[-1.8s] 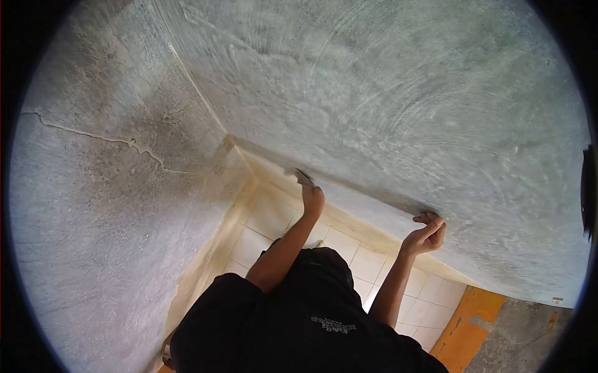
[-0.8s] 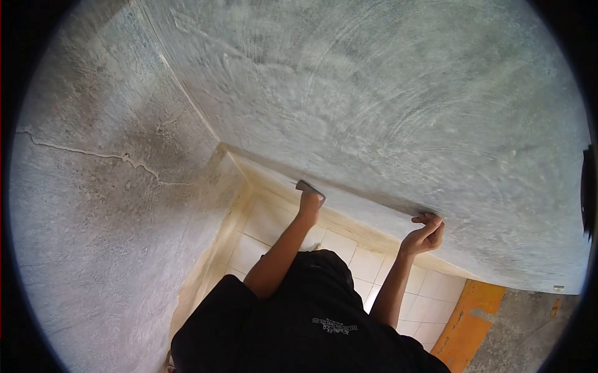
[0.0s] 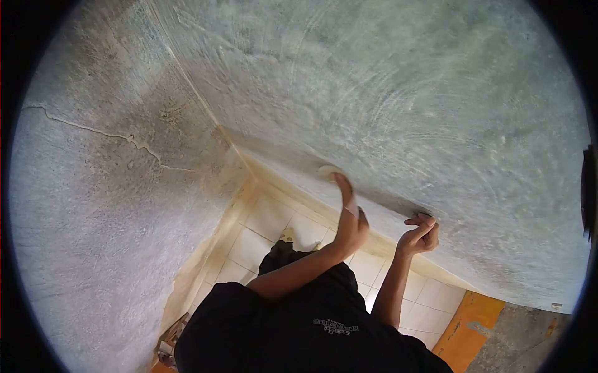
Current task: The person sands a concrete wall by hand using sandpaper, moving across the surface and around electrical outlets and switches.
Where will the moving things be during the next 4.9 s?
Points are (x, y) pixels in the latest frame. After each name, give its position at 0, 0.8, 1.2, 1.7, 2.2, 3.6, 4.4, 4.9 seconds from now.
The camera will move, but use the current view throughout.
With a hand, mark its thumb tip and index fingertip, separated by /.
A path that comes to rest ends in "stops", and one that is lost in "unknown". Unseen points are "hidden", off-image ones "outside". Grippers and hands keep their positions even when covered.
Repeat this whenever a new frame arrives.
folded sheet of sandpaper: (340, 186) (332, 190) (330, 195) (364, 201) (341, 180) (321, 177) (311, 164) (304, 162)
left hand: (353, 204)/(334, 175) (348, 208)/(331, 183) (342, 207)/(343, 198) (374, 213)/(362, 187) (365, 202)/(343, 173) (345, 189)/(344, 175) (325, 171)/(323, 153) (326, 169)/(301, 149)
right hand: (433, 218)/(420, 216) (431, 217)/(418, 220) (429, 228)/(417, 232) (440, 233)/(426, 236) (444, 241)/(430, 243) (444, 231)/(472, 248) (457, 253)/(482, 251) (474, 266)/(498, 258)

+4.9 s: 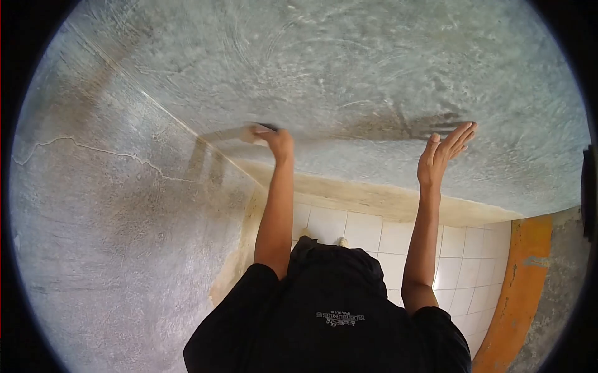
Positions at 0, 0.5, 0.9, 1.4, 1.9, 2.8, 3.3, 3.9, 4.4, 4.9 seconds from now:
folded sheet of sandpaper: (263, 133) (308, 147) (324, 150) (341, 151) (315, 144) (263, 128) (246, 136) (250, 91) (191, 69) (187, 42)
left hand: (280, 131)/(258, 126) (324, 153)/(301, 140) (339, 155)/(315, 146) (359, 160)/(336, 142) (333, 146)/(310, 139) (289, 138)/(263, 118) (265, 142)/(242, 131) (274, 116)/(245, 81) (237, 82)/(192, 63) (230, 67)/(187, 34)
right hand: (435, 134)/(468, 123) (433, 141)/(467, 125) (435, 145)/(465, 123) (439, 148)/(465, 126) (436, 146)/(464, 128) (428, 133)/(455, 125) (396, 138)/(418, 106) (380, 140)/(382, 110) (381, 129)/(363, 124) (385, 123)/(367, 119)

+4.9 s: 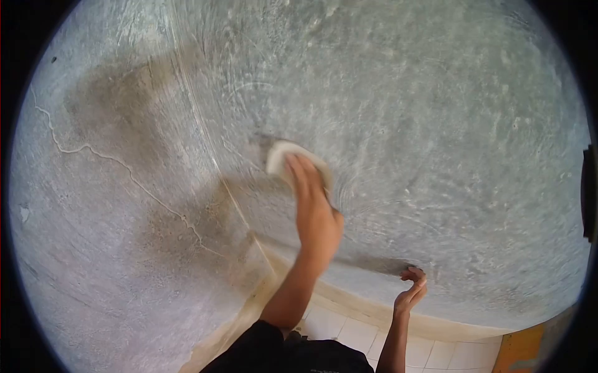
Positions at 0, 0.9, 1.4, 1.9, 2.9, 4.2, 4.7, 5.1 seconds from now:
folded sheet of sandpaper: (299, 164) (344, 182) (307, 135) (350, 172) (336, 154) (314, 198) (292, 229) (272, 228)
left hand: (329, 208)/(304, 158) (355, 217)/(348, 170) (333, 177)/(313, 125) (358, 209)/(344, 155) (341, 202)/(329, 147) (335, 234)/(327, 198) (314, 251)/(298, 223) (290, 243)/(284, 228)

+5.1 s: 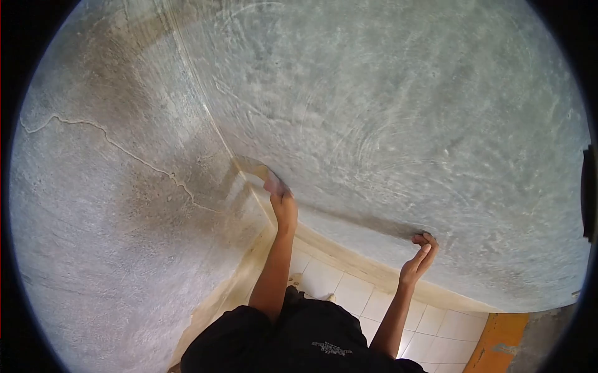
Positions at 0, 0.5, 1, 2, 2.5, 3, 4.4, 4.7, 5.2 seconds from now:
folded sheet of sandpaper: (272, 181) (265, 179) (254, 174) (247, 174) (259, 180) (236, 160) (338, 187) (314, 188) (307, 197)
left hand: (293, 198)/(286, 181) (272, 180)/(274, 171) (260, 176)/(259, 168) (251, 171)/(261, 173) (266, 178)/(272, 176) (248, 159)/(252, 157) (353, 205)/(339, 179) (335, 194)/(313, 180) (313, 194)/(306, 183)
right hand: (429, 245)/(424, 234) (429, 247)/(424, 234) (418, 247)/(418, 233) (412, 246)/(412, 228) (414, 244)/(414, 228) (408, 248)/(410, 234) (446, 257)/(438, 252) stops

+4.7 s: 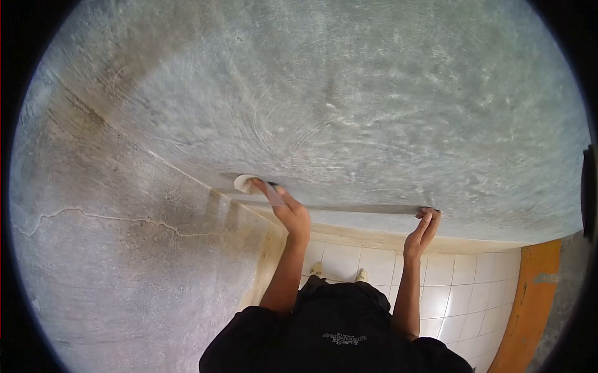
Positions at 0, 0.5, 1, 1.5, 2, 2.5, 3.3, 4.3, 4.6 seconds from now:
folded sheet of sandpaper: (260, 188) (264, 197) (256, 196) (263, 197) (248, 196) (251, 199) (236, 192) (241, 196) (256, 202)
left hand: (280, 188)/(258, 180) (265, 193)/(260, 184) (257, 192)/(276, 192) (279, 200)/(268, 190) (265, 195)/(253, 188) (262, 201)/(249, 192) (255, 196)/(237, 186) (259, 200)/(248, 187) (268, 201)/(268, 195)
right hand: (430, 215)/(421, 212) (427, 214)/(421, 212) (425, 214)/(420, 211) (423, 214)/(420, 212) (424, 213)/(420, 213) (423, 211)/(420, 209) (351, 210)/(350, 205) stops

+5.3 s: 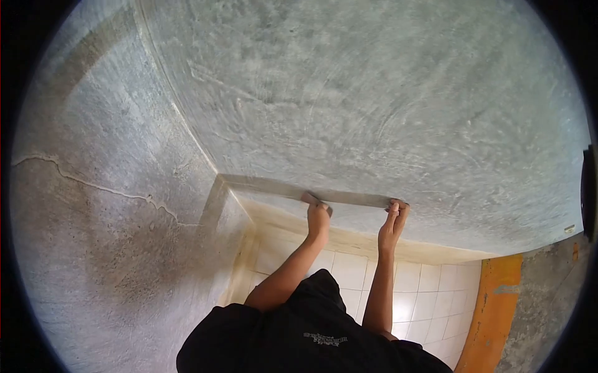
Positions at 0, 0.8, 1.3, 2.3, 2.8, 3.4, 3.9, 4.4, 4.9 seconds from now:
folded sheet of sandpaper: (317, 203) (371, 205) (372, 208) (369, 204) (354, 211) (371, 206) (341, 205) (343, 188) (413, 185)
left hand: (327, 204)/(327, 201) (364, 200)/(367, 196) (367, 204)/(367, 195) (386, 214)/(385, 205) (370, 214)/(369, 208) (381, 214)/(385, 212) (355, 208)/(353, 198) (363, 202)/(346, 181) (403, 212)/(421, 177)
right hand: (397, 205)/(391, 201) (436, 220)/(427, 214) (451, 220)/(442, 216) stops

